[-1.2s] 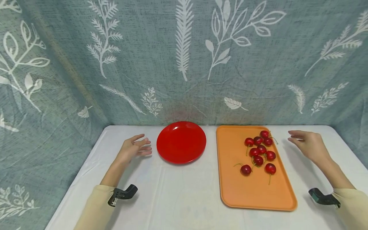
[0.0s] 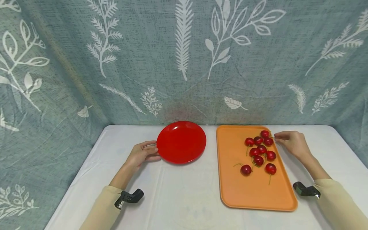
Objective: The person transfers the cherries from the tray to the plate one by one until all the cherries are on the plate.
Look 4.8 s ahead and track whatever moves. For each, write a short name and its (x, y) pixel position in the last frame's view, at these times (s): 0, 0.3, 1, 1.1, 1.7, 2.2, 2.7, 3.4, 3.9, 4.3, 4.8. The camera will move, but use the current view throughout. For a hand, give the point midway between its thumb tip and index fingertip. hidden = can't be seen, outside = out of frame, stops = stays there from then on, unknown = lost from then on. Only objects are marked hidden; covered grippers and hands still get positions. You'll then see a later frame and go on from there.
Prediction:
red cherry: (265, 134) (265, 134) (267, 130) (266, 128) (257, 120) (237, 118) (218, 121) (194, 127) (182, 127) (178, 128) (178, 129)
right hand: (265, 137) (264, 137) (266, 133) (265, 132) (255, 126) (236, 125) (216, 127) (193, 132) (180, 132) (176, 133) (177, 133)

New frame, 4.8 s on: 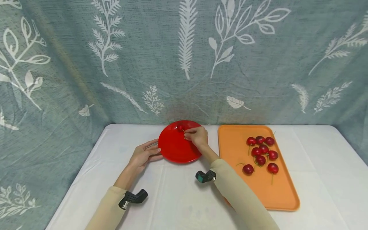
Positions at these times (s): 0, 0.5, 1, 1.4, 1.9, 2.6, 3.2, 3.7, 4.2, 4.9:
red cherry: (273, 168) (273, 168) (273, 168) (273, 168) (273, 168) (273, 168) (273, 168) (271, 166) (271, 162) (259, 142)
right hand: (178, 132) (179, 131) (186, 126) (202, 128) (233, 134) (257, 152) (267, 173) (266, 172) (265, 168) (251, 149)

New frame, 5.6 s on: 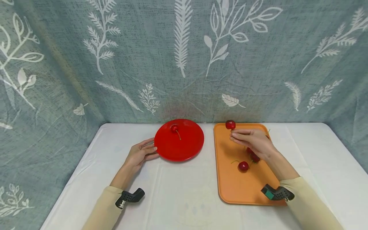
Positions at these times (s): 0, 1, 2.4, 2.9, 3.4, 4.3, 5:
red cherry: (231, 125) (198, 126) (186, 125) stops
right hand: (223, 132) (194, 130) (178, 131) (178, 132) (183, 127) (204, 133) (232, 142)

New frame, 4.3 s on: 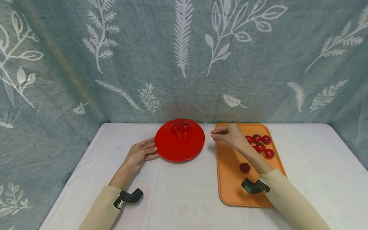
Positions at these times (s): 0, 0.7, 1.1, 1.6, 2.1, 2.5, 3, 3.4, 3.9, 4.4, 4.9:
dark red cherry: (257, 158) (257, 158) (257, 158) (257, 158) (257, 155) (256, 155) (261, 155) (261, 149) (245, 136) (230, 125) (207, 125)
right hand: (204, 134) (233, 143) (242, 160) (244, 164) (243, 163) (246, 165) (254, 164) (255, 157) (238, 141) (223, 131) (200, 131)

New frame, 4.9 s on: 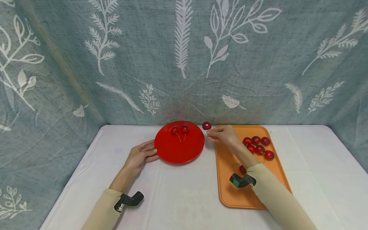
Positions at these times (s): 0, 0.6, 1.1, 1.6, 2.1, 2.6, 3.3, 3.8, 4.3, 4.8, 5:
dark red cherry: (206, 126) (193, 127) (190, 129) stops
right hand: (200, 132) (185, 131) (183, 134) (182, 132) (185, 131) (198, 135) (226, 139) (237, 147) (240, 157) (240, 159) (243, 159)

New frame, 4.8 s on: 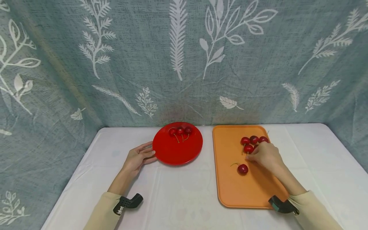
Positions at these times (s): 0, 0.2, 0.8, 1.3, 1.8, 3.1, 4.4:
red cherry: (248, 149) (250, 148) (250, 141) (236, 130) (213, 128) (168, 137) (167, 136)
right hand: (239, 159) (241, 160) (249, 149) (234, 138) (211, 135) (167, 143) (169, 139)

